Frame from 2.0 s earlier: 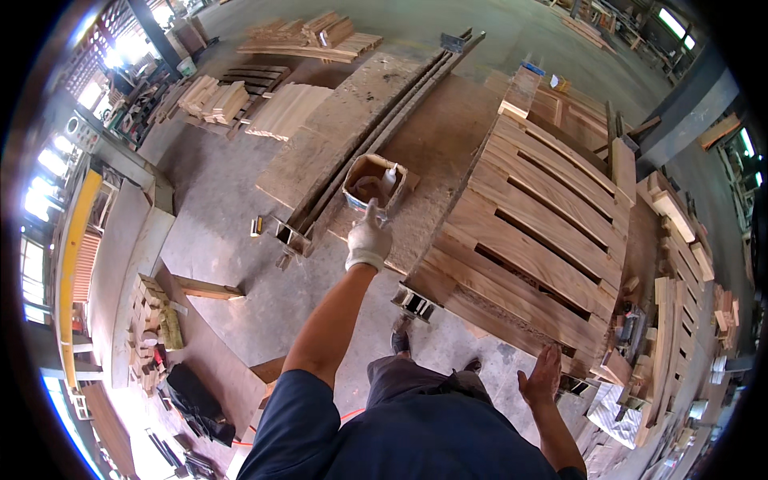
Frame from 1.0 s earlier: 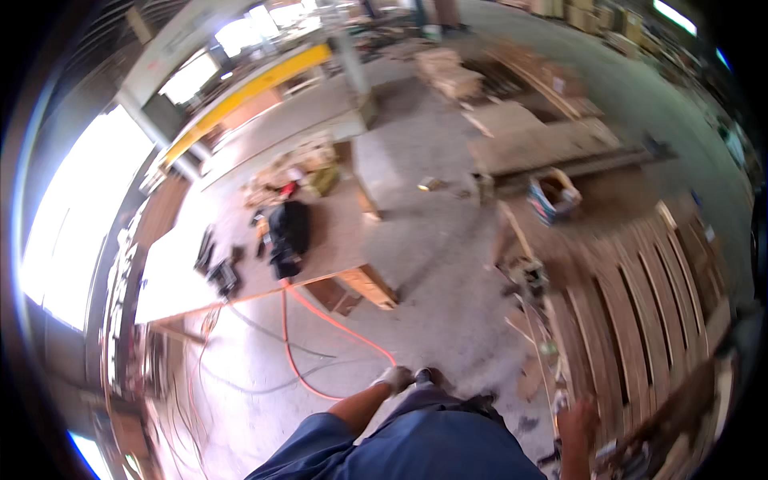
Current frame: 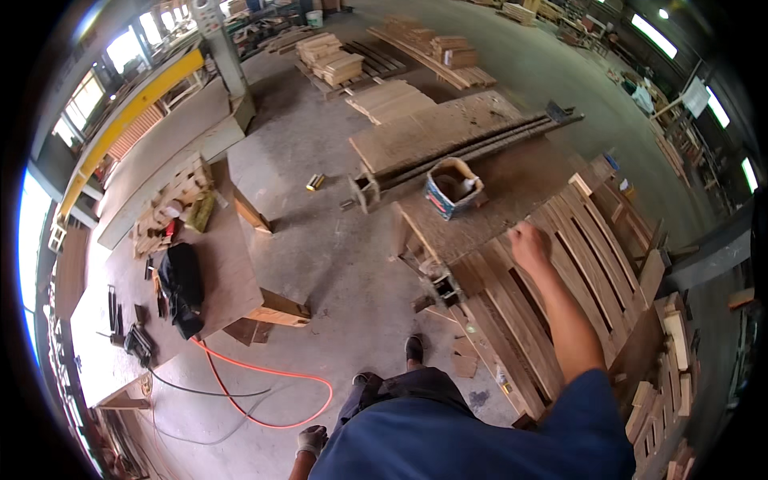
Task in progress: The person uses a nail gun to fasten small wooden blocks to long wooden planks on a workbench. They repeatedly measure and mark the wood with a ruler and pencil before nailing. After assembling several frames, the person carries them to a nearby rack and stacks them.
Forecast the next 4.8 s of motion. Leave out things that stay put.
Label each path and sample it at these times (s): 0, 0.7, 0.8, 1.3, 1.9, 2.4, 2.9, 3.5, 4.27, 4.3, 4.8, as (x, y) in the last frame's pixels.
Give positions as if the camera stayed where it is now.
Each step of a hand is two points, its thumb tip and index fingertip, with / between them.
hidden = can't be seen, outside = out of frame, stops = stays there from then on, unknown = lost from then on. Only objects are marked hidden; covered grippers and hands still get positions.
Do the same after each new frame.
small wooden block: (481, 199) (484, 201) (489, 195) (536, 214) (564, 419) (595, 409) hidden hidden hidden hidden hidden
left hand: (322, 426)/(324, 424) (340, 454)/(340, 455) (339, 451)/(339, 453) (316, 413)/(321, 415) (314, 386)/(315, 387) (347, 425)/(346, 422) (347, 459)/(350, 455) outside outside outside outside
right hand: (511, 231)/(520, 236) (480, 209)/(489, 203) (487, 206)/(495, 206) (545, 233)/(523, 224) (551, 428)/(547, 417) (583, 410)/(575, 414) (539, 387)/(537, 390) (318, 425)/(327, 424) outside outside (269, 444)/(267, 440)

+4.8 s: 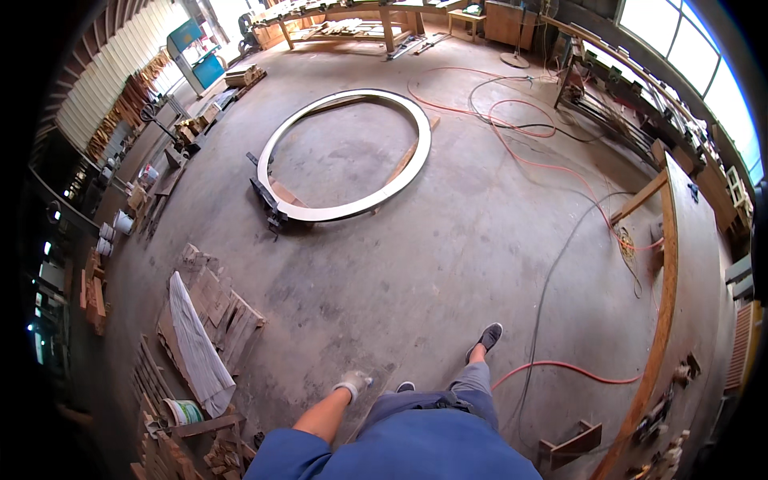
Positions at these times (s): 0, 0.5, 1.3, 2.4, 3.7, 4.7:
left hand: (370, 380)/(368, 378) (437, 317)/(432, 320) (446, 154)/(443, 159) (437, 74)/(436, 78) (374, 53)/(376, 54) (328, 53)/(329, 56)
right hand: (499, 462)/(502, 462) (576, 240)/(574, 244) (559, 197)/(560, 193) (516, 76)/(518, 78) (411, 29)/(413, 33) (318, 26)/(321, 27)

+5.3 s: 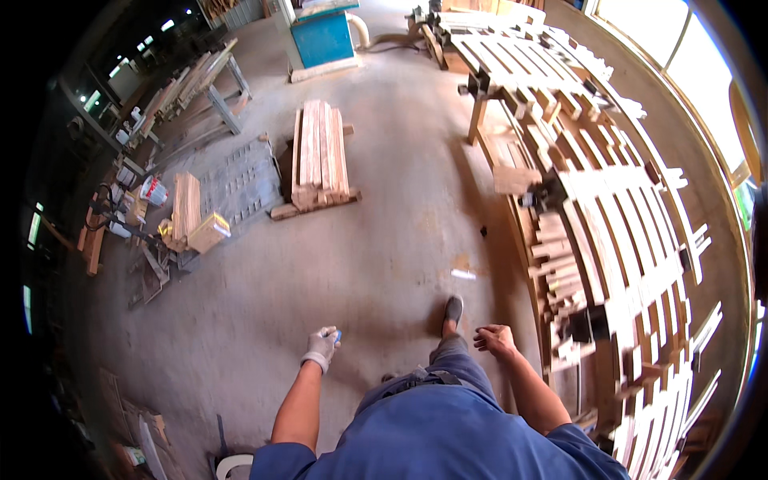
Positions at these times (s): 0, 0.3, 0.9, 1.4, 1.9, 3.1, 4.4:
long tapered wooden handle: (433, 47) (433, 47) (433, 47) (433, 47) (436, 46) (416, 51) hidden
left hand: (336, 332)/(338, 330) (363, 348)/(365, 350) (359, 243)/(357, 244) (362, 235)/(357, 240) (416, 222)/(416, 227) (460, 226)/(457, 229) (478, 299)/(478, 298)
right hand: (479, 328)/(475, 330) (450, 223)/(449, 230) (425, 108)/(424, 113) (439, 70)/(447, 73) (437, 75)/(441, 75) (416, 83)/(417, 82) (360, 272)/(351, 263)

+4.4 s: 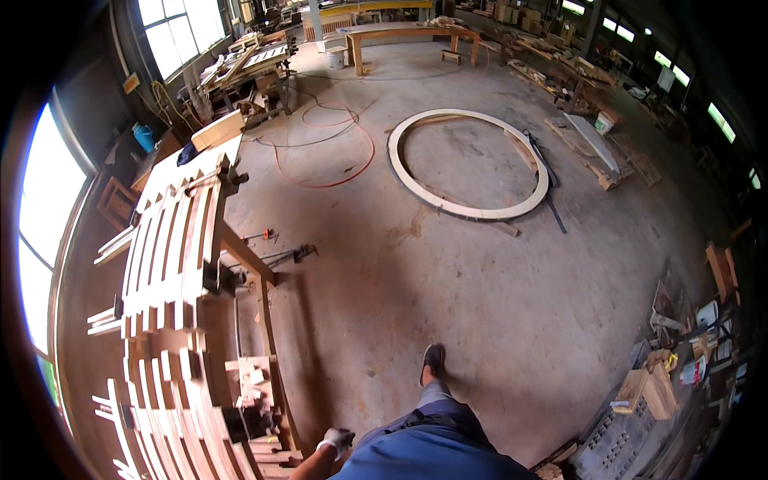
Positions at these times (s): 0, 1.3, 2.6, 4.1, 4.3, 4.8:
long tapered wooden handle: hidden (408, 176) (374, 92) (445, 61) (472, 53) (483, 55)
left hand: (351, 440)/(351, 440) (302, 202)/(302, 204) (317, 97)/(317, 97) (413, 58)/(415, 58) (423, 57)/(423, 59) (449, 56)/(449, 57)
right hand: (477, 449)/(486, 453) (406, 198)/(416, 202) (369, 100)/(376, 107) (441, 70)/(444, 74) (468, 62)/(471, 65) (479, 64)/(478, 65)

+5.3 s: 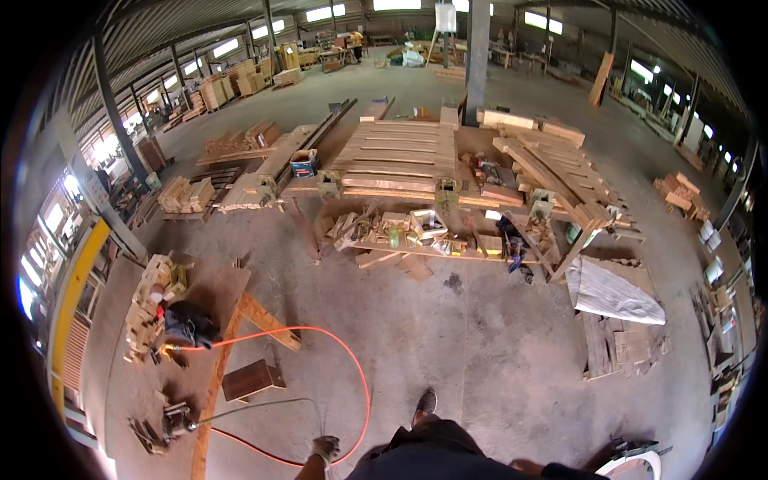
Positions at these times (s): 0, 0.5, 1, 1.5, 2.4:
long tapered wooden handle: (485, 403) (447, 275) (430, 235) (429, 224) (432, 222)
left hand: (335, 442)/(339, 439) (349, 360)/(352, 364) (395, 211)/(396, 210) (412, 201)/(409, 192) (429, 197)/(424, 184)
right hand: (497, 469)/(506, 467) (475, 312)/(484, 302) (463, 266)/(470, 262) (457, 257)/(456, 250) (453, 253)/(454, 246)

